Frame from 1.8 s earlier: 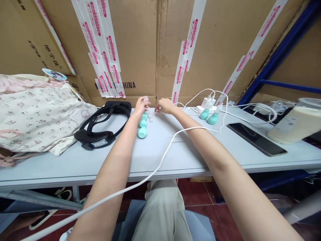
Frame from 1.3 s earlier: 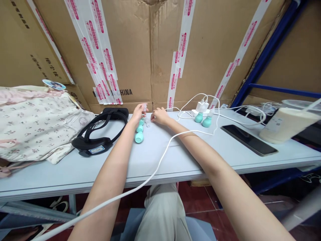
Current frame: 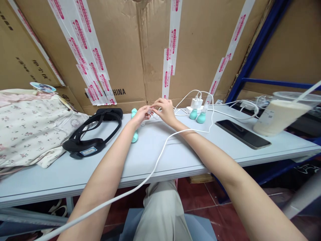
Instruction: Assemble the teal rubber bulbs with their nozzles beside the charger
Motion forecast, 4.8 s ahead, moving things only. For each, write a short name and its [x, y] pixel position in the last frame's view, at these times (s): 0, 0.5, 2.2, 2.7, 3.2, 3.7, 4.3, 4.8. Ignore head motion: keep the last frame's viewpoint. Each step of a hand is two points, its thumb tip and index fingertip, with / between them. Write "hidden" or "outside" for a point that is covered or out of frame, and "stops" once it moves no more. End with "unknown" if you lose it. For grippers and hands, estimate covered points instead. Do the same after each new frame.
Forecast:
translucent white nozzle: [150, 109] [152, 109] [152, 109] [156, 106] [153, 107] [154, 107] [157, 108] hidden
right hand: [152, 108]/[150, 108] [151, 108]/[150, 108] [151, 106]/[150, 106] [155, 102]/[157, 105] [154, 102]/[153, 106] [153, 107]/[154, 107] [158, 105]/[159, 107] [169, 120]/[164, 117]

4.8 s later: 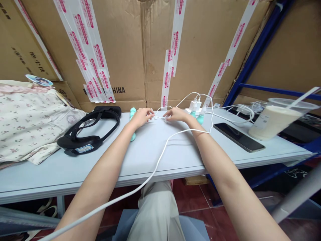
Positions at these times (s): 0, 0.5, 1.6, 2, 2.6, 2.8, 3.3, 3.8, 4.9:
translucent white nozzle: hidden hidden [149, 108] [143, 106] [139, 107] [142, 109] [145, 111] [149, 107] [153, 103]
left hand: [155, 116]/[154, 116] [150, 111]/[150, 114] [153, 112]/[150, 108] [147, 108]/[144, 106] [143, 110]/[140, 108] [145, 112]/[142, 110] [148, 114]/[145, 112] [149, 109]/[150, 108] [152, 103]/[152, 102]
right hand: [168, 120]/[163, 117] [160, 114]/[160, 113] [151, 108]/[149, 111] [152, 109]/[151, 110] [148, 111]/[148, 109] [143, 104]/[144, 104] [145, 111]/[146, 112] [147, 107]/[150, 104] [153, 104]/[152, 100]

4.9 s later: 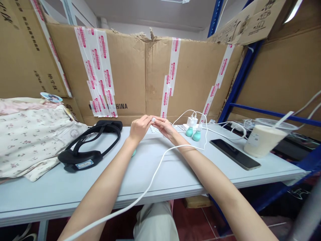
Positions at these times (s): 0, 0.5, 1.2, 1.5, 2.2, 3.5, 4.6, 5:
translucent white nozzle: [153, 120] [154, 118] [151, 120] [151, 118] [152, 119] [166, 131] stops
left hand: [153, 120]/[153, 119] [153, 119]/[153, 119] [151, 122]/[150, 120] [151, 120]/[151, 118] [153, 119]/[153, 117] [156, 128]/[155, 123] [156, 132]/[156, 131] [156, 131]/[156, 132]
right hand: [153, 121]/[152, 117] [154, 120]/[153, 116] [152, 121]/[151, 118] [152, 120]/[151, 116] [153, 119]/[152, 114] [165, 131]/[163, 125] [166, 132]/[162, 128] [166, 132]/[163, 128]

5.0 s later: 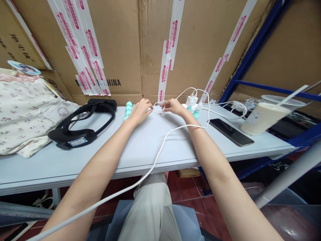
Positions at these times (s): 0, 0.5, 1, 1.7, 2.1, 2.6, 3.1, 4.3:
translucent white nozzle: [164, 111] [164, 111] [158, 102] [155, 97] [156, 97] [154, 95] [153, 100] [158, 103]
left hand: [152, 109]/[153, 110] [152, 110]/[153, 111] [156, 112]/[155, 102] [153, 102]/[154, 95] [152, 101]/[154, 97] [149, 100]/[150, 98] [146, 101]/[150, 101] [152, 106]/[155, 105]
right hand: [163, 111]/[160, 107] [165, 111]/[162, 109] [154, 105]/[154, 103] [156, 93]/[150, 90] [158, 91]/[153, 90] [155, 93]/[152, 93] [151, 100]/[154, 102] [157, 105]/[161, 105]

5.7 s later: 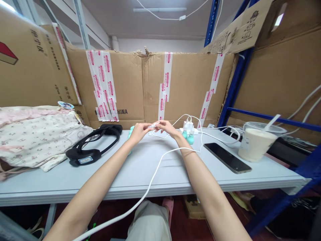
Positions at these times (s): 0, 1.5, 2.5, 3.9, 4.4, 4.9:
translucent white nozzle: [156, 125] [156, 125] [151, 130] [149, 118] [149, 120] [150, 121]
teal rubber bulb: hidden [144, 129] [145, 130] [145, 128] [149, 132] [149, 133]
left hand: [154, 128]/[154, 126] [148, 129]/[146, 128] [148, 133]/[145, 131] [147, 127]/[147, 126] [139, 122]/[141, 122] [137, 121]/[139, 124]
right hand: [154, 125]/[154, 125] [155, 126]/[157, 123] [147, 132]/[149, 129] [146, 129]/[148, 122] [145, 133]/[147, 130] [147, 136]/[149, 132]

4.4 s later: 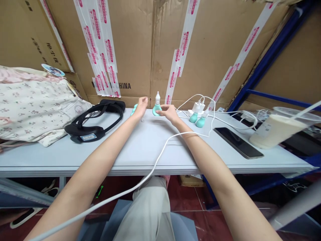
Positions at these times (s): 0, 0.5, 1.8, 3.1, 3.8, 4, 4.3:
translucent white nozzle: [158, 96] [160, 98] [208, 117] [210, 117] hidden hidden hidden
teal rubber bulb: [157, 110] [158, 112] [205, 126] stops
clear plastic tube: [157, 101] [159, 103] [207, 121] [208, 120] hidden hidden hidden
clear plastic cap: hidden hidden hidden hidden [184, 123] [182, 124] [201, 113]
left hand: [147, 99]/[148, 99] [143, 97]/[145, 100] [139, 102]/[142, 104] [139, 101]/[142, 104] [143, 105]/[146, 108] stops
right hand: [154, 112]/[156, 109] [156, 115]/[158, 111] [204, 127]/[209, 123] [148, 139]/[144, 135] [184, 126]/[182, 123] [185, 125]/[182, 122] [200, 119]/[197, 114]

